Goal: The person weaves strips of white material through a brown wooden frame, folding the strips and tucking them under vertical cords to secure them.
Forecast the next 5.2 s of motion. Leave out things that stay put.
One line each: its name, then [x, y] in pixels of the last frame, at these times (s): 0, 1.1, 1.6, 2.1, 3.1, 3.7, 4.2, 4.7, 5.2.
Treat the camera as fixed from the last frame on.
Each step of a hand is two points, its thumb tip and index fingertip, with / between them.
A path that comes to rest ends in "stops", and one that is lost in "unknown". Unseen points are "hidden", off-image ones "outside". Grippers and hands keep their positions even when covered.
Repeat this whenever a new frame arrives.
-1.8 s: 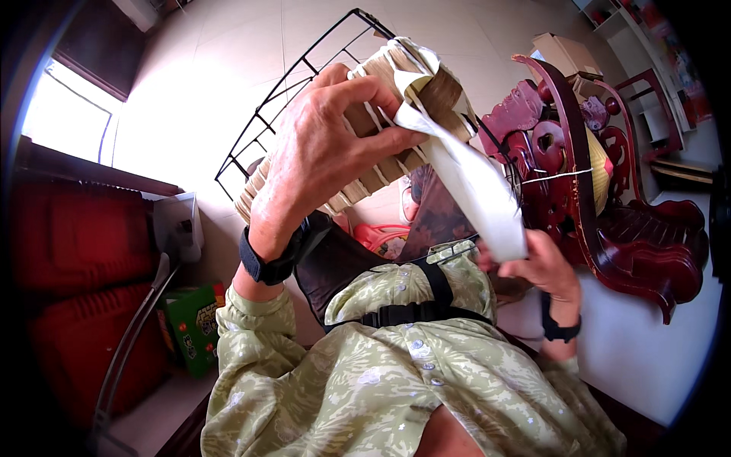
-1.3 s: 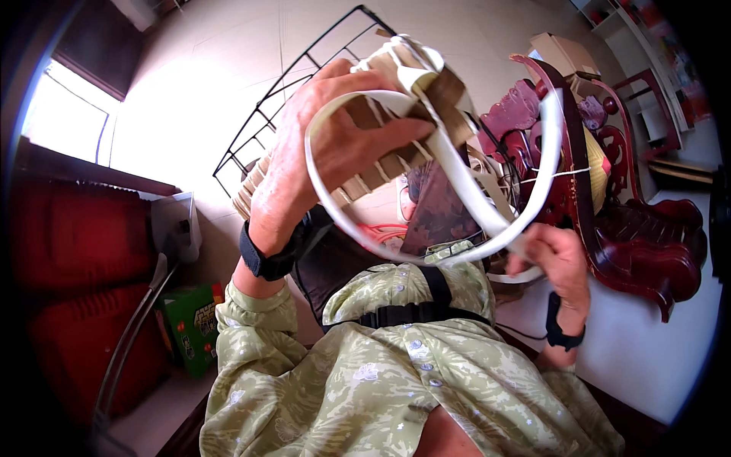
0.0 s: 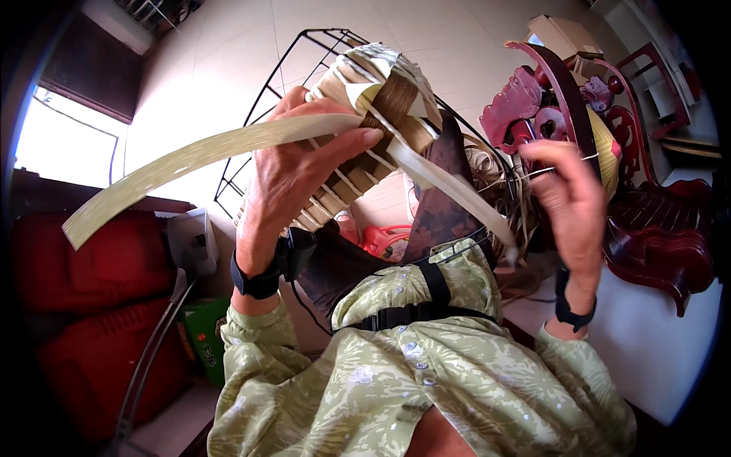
woven basket on black wire frame: [360, 131] [356, 132] [350, 136] [339, 146] [350, 139] [354, 136] [352, 135] [325, 146] [327, 154]
long white weaving strip: [206, 149] [547, 175] hidden hidden hidden hidden hidden hidden hidden
white weaving strip: [457, 192] [457, 192] [457, 192] [457, 192] [457, 192] [457, 192] [457, 192] [457, 192] [414, 204]
left hand: [372, 145]/[355, 132] [383, 162]/[361, 145] [344, 163]/[334, 157] [334, 174]/[319, 174] [365, 157]/[341, 153] [362, 154]/[341, 157] [354, 153]/[337, 156] [368, 151]/[353, 147] [365, 145]/[351, 143]
right hand: [538, 177]/[538, 157] [583, 148]/[578, 142] [461, 129]/[462, 126] [407, 169]/[410, 133] [427, 182]/[451, 153] [438, 165]/[450, 160] [431, 186]/[457, 155] [406, 135]/[408, 101] [415, 211]/[446, 191]

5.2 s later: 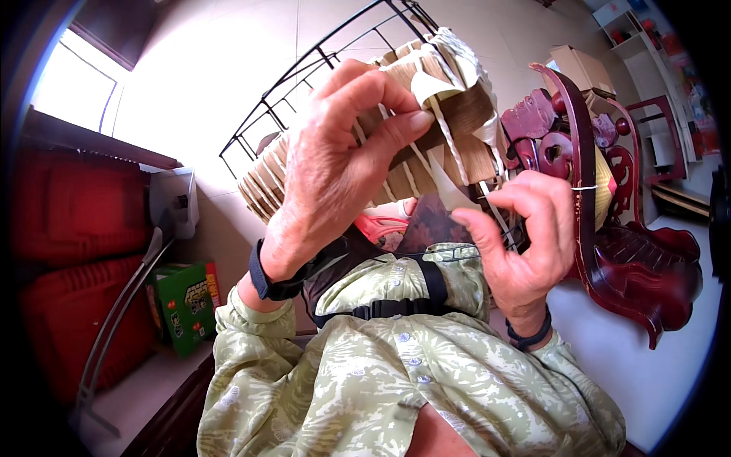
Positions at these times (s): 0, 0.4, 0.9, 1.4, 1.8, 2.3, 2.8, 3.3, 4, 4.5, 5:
woven basket on black wire frame: [377, 126] [385, 118] [381, 121] [376, 124] [373, 125] [375, 128] [372, 132] [384, 104] [408, 117] [417, 100] [409, 105]
white weaving strip: [455, 197] [472, 196] [463, 197] [455, 191] [453, 197] [452, 198] [456, 199] [465, 199] [500, 162] [487, 157] [468, 179]
left hand: [420, 126]/[407, 120] [426, 116]/[411, 111] [426, 120]/[410, 113] [425, 139]/[407, 129] [413, 133]/[401, 136] [421, 141]/[404, 137] [375, 126]/[370, 46] [386, 111]/[403, 36] [436, 92]/[450, 39] [444, 112]/[465, 73] [438, 125]/[461, 75]
right hand: [454, 204]/[490, 190] [473, 218]/[488, 216] [465, 225]/[473, 222] [451, 212]/[467, 213] [452, 219]/[465, 222] [455, 224]/[469, 226] [452, 225]/[466, 224] [468, 234]/[468, 234] [491, 164]/[506, 147] [488, 190]/[495, 186] [462, 240]/[476, 218]

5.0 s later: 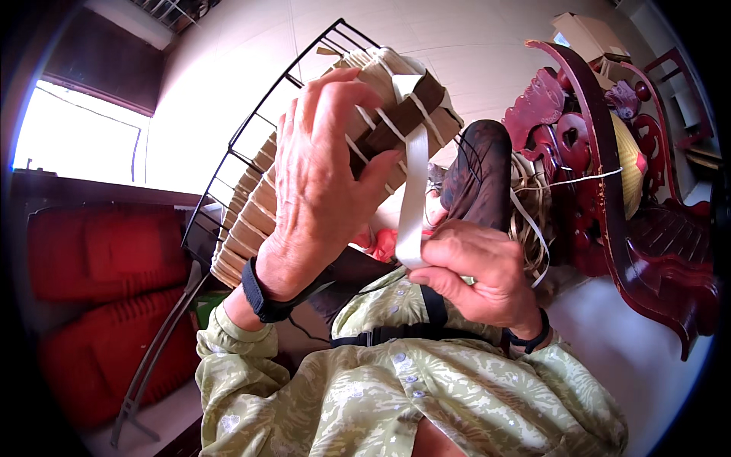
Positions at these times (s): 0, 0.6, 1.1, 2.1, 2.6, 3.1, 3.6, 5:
woven basket on black wire frame: [337, 149] [323, 160] [320, 160] [305, 168] [307, 166] [303, 172] [316, 163] [331, 154]
white weaving strip: [412, 211] [392, 197] [370, 162] [335, 170] [329, 124] [352, 130] [374, 205] [542, 157]
left hand: [382, 156]/[379, 100] [362, 190]/[385, 165] [377, 193]/[383, 139] [380, 212]/[381, 140] [354, 155]/[364, 140] [371, 183]/[366, 159] [376, 236]/[370, 189] [355, 139]/[351, 134]
right hand: [411, 276]/[420, 253] [399, 229]/[407, 211] [429, 223]/[436, 216] [385, 191]/[395, 180] [374, 203]/[418, 143] [380, 179]/[386, 160] [402, 222]/[416, 186] [567, 146]/[581, 143]

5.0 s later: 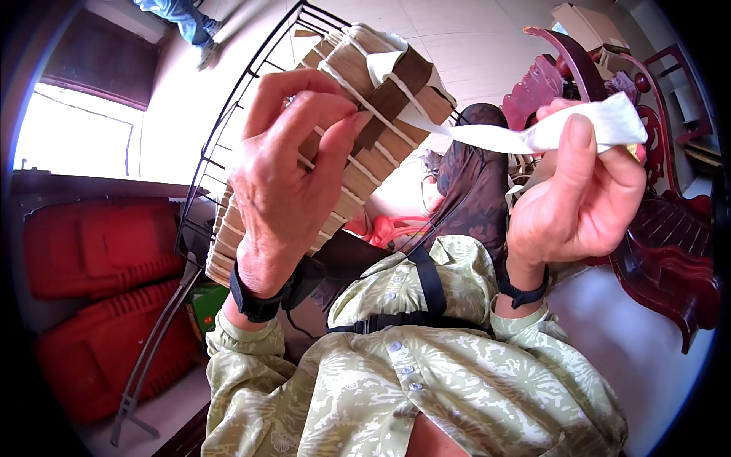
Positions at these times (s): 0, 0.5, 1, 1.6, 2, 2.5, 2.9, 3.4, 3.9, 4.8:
woven basket on black wire frame: [326, 131] [327, 131] [315, 134] [295, 148] [294, 150] [309, 143] [310, 135] [314, 131] [316, 131] [305, 144]
white weaving strip: [548, 134] [539, 160] [536, 140] [387, 228] [342, 261] [436, 220] [419, 182] [403, 156] [400, 140] [396, 158]
left hand: [351, 116]/[346, 110] [348, 119]/[345, 111] [382, 169]/[361, 142] [356, 178]/[359, 163] [354, 202]/[343, 184] [344, 126]/[345, 103] [357, 128]/[343, 103] [361, 124]/[345, 108] [360, 117]/[348, 103] [347, 135]/[337, 120]
right hand: [574, 124]/[588, 121] [558, 193]/[554, 145] [493, 160]/[527, 146] [365, 243]/[387, 200] [352, 261]/[338, 227] [451, 226]/[458, 209] [439, 188]/[441, 179] [421, 165]/[425, 161] [420, 152]/[431, 155] [416, 186]/[426, 172]

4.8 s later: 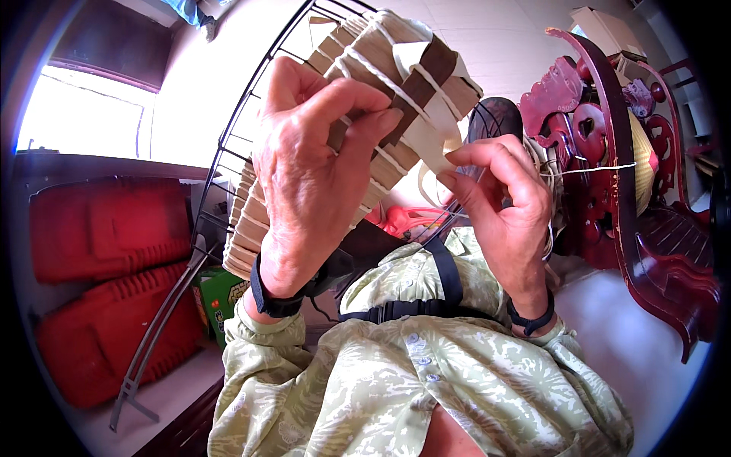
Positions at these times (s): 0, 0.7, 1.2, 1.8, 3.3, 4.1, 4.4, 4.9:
woven basket on black wire frame: [340, 126] [335, 130] [331, 131] [323, 136] [339, 136] [357, 136] [356, 140] [342, 151]
white weaving strip: [429, 146] [422, 144] [418, 150] [424, 144] [421, 153] [445, 157] [356, 115] [286, 114]
left hand: [384, 120]/[375, 104] [378, 126]/[370, 107] [372, 132]/[364, 112] [377, 144]/[363, 132] [363, 127]/[356, 101] [374, 134]/[371, 128] [320, 114]/[309, 116] [214, 97]/[197, 104]
right hand: [447, 176]/[459, 163] [429, 173]/[435, 148] [428, 171]/[436, 157] [441, 159]/[445, 154] [436, 171]/[446, 153] [495, 104]/[465, 107] [482, 98]/[455, 113] [461, 93]/[442, 120]

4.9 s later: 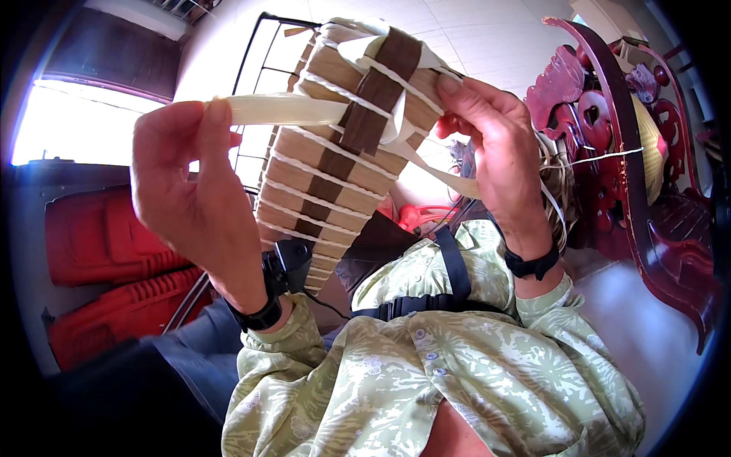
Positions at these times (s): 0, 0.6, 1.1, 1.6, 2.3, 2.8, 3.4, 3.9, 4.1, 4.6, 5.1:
woven basket on black wire frame: [340, 143] [341, 140] [342, 135] [344, 132] [337, 122] [323, 122] [325, 128] [305, 129] [309, 126] [312, 129] [309, 136]
white weaving strip: [286, 111] [308, 80] [414, 154] [452, 172] [451, 197] [447, 188] [463, 51] [386, 58] [396, 67] [370, 111] [355, 114]
left hand: [221, 98]/[206, 105] [295, 73]/[270, 48] [260, 55]/[243, 34] [279, 57]/[274, 52] [335, 93]/[308, 77] [363, 106]/[340, 98] [367, 109]/[347, 94] [395, 124]/[373, 112] [381, 119]/[370, 113] [389, 141]/[368, 123] [339, 113]/[334, 118]
right hand: [447, 81]/[433, 109] [451, 79]/[437, 104] [458, 205]/[473, 206] [452, 191]/[468, 143] [476, 282]/[473, 262] [486, 286]/[477, 263] [462, 127]/[453, 93] [403, 97]/[416, 66] [452, 61]/[467, 28] [408, 132]/[396, 119] [401, 150]/[415, 120]

